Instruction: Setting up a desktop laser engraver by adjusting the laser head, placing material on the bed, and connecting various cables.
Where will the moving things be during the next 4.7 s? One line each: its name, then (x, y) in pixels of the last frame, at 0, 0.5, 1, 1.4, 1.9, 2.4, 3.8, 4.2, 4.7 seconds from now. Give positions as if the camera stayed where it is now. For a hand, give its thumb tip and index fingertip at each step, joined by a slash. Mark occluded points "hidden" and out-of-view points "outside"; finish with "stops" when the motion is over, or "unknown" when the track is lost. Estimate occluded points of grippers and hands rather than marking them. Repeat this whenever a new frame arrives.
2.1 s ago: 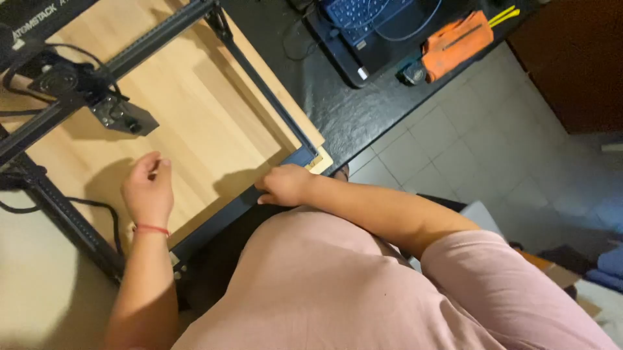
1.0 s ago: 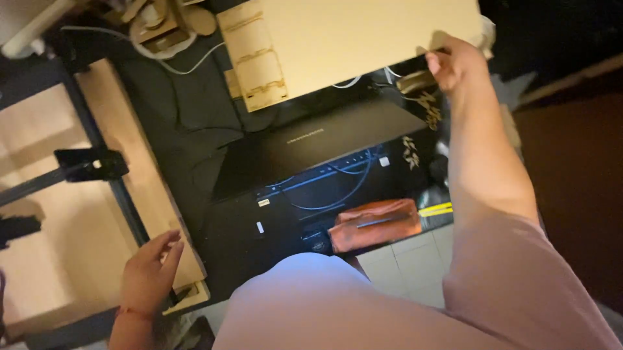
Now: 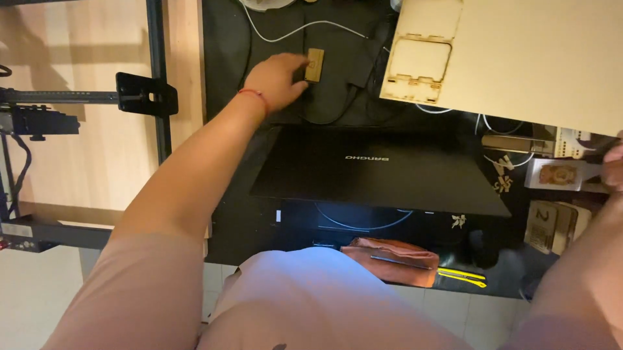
small engraved wooden block: (314, 64) hidden hidden hidden (332, 69) (343, 58) (30, 308) (23, 292) (29, 233)
black card: hidden hidden hidden hidden hidden (592, 170) (48, 322) (41, 313) (46, 255)
left hand: (305, 85)/(307, 60) (322, 84)/(314, 56) (313, 88)/(322, 48) (328, 80)/(321, 59) (322, 87)/(317, 58) (345, 75)/(332, 47) (0, 345)/outside (10, 321)/outside (38, 255)/(8, 217)

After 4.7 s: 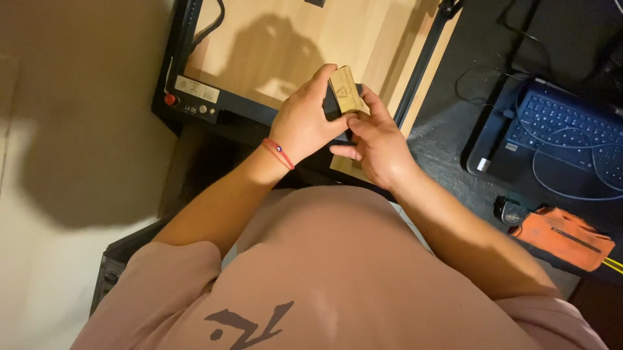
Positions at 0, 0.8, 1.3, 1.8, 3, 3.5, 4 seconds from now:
small engraved wooden block: (347, 91) (316, 66) (330, 53) (330, 40) (319, 6) stops
black card: (341, 124) (312, 91) (323, 73) (323, 54) (321, 23) stops
left hand: (354, 118)/(337, 65) (295, 70)/(313, 46) (309, 58)/(318, 38) (317, 53)/(311, 28) (319, 61)/(321, 39) stops
right hand: (354, 118)/(355, 88) (329, 92)/(326, 57) (335, 73)/(338, 52) (343, 57)/(342, 39) (329, 18)/(330, 8) stops

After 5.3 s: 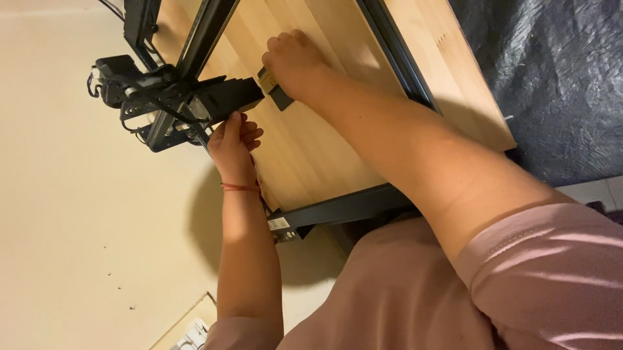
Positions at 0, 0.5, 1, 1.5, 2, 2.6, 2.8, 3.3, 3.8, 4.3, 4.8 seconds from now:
left hand: (235, 114)/(247, 120) (232, 113)/(244, 116) (225, 119)/(242, 115) (228, 118)/(244, 116) (236, 119)/(248, 118) (237, 116)/(252, 110) (236, 112)/(253, 115) (237, 116)/(249, 113) (260, 120)/(250, 111) (263, 103)/(255, 95) (262, 103)/(257, 96)
right hand: (290, 78)/(276, 71) (288, 78)/(274, 67) (291, 79)/(273, 66) (288, 76)/(272, 66) (285, 74)/(271, 67) (285, 76)/(272, 67) (283, 74)/(272, 66) (285, 75)/(271, 67) (286, 79)/(265, 66) (277, 85)/(265, 77) (279, 84)/(267, 80)

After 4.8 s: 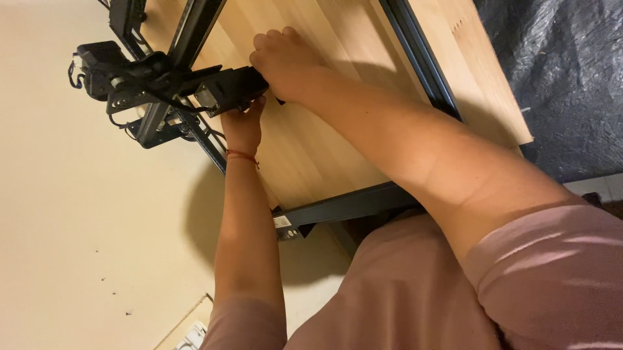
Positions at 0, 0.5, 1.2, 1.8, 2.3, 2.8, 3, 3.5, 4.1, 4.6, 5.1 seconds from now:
black card: (280, 100) (281, 100) (282, 91) (282, 91) (282, 91) (282, 91) (282, 91) (276, 89) (290, 92) (333, 104) (337, 101)
left hand: (261, 97)/(256, 90) (262, 98)/(256, 95) (235, 116)/(256, 102) (236, 111)/(256, 107) (245, 113)/(260, 131) (250, 116)/(264, 130) (252, 111)/(262, 122) (273, 120)/(273, 108) (285, 129)/(277, 98) (291, 118)/(282, 94) (293, 98)/(291, 66)
right hand: (279, 77)/(266, 73) (280, 83)/(268, 73) (326, 83)/(315, 46) (568, 121)/(555, 88) (590, 137)/(575, 105) (573, 168)/(561, 126) (469, 199)/(454, 170) (297, 148)/(285, 102) (311, 161)/(296, 116) (342, 164)/(349, 134) (351, 156)/(348, 130)

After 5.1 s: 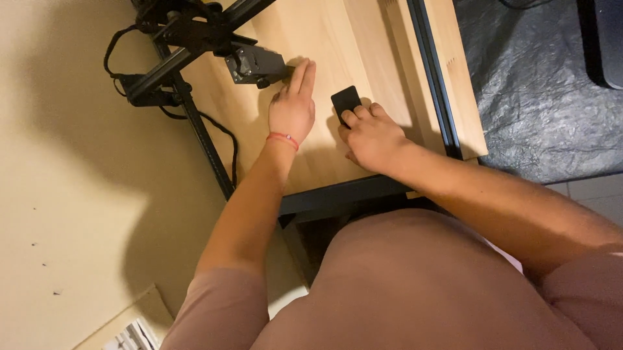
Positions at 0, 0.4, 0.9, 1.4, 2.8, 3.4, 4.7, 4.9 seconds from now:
small engraved wooden block: (290, 71) (301, 71) (305, 64) (304, 65) hidden hidden hidden hidden
black card: (347, 103) (343, 84) (341, 89) (338, 54) hidden hidden (554, 174) (577, 185)
left hand: (302, 95)/(310, 66) (316, 110)/(308, 86) (323, 103)/(309, 78) (326, 107)/(313, 80) (310, 83)/(307, 76) (311, 86)/(304, 79) (297, 82)/(309, 46) (297, 69)/(311, 32)
right hand: (348, 154)/(347, 131) (343, 127)/(338, 109) (351, 130)/(336, 112) (341, 75)/(345, 76) (300, 71)/(286, 58) (300, 65)/(291, 58) (526, 183)/(521, 157) (553, 197)/(543, 163)

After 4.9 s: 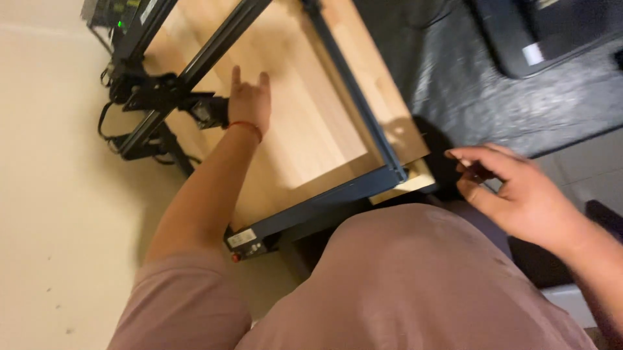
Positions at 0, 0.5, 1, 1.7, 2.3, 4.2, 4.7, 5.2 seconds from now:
small engraved wooden block: hidden (301, 105) (322, 240) (504, 324) outside outside stops
black card: (477, 170) (539, 202) (369, 291) outside outside hidden hidden hidden
left hand: (254, 107)/(262, 75) (297, 112)/(295, 108) (312, 239)/(341, 221) outside/(570, 344) outside outside (552, 114)/(546, 95) (388, 249)/(384, 234)
right hand: (465, 184)/(453, 155) (513, 209)/(505, 188) (373, 286)/(363, 259) (540, 339)/(560, 338) outside unknown

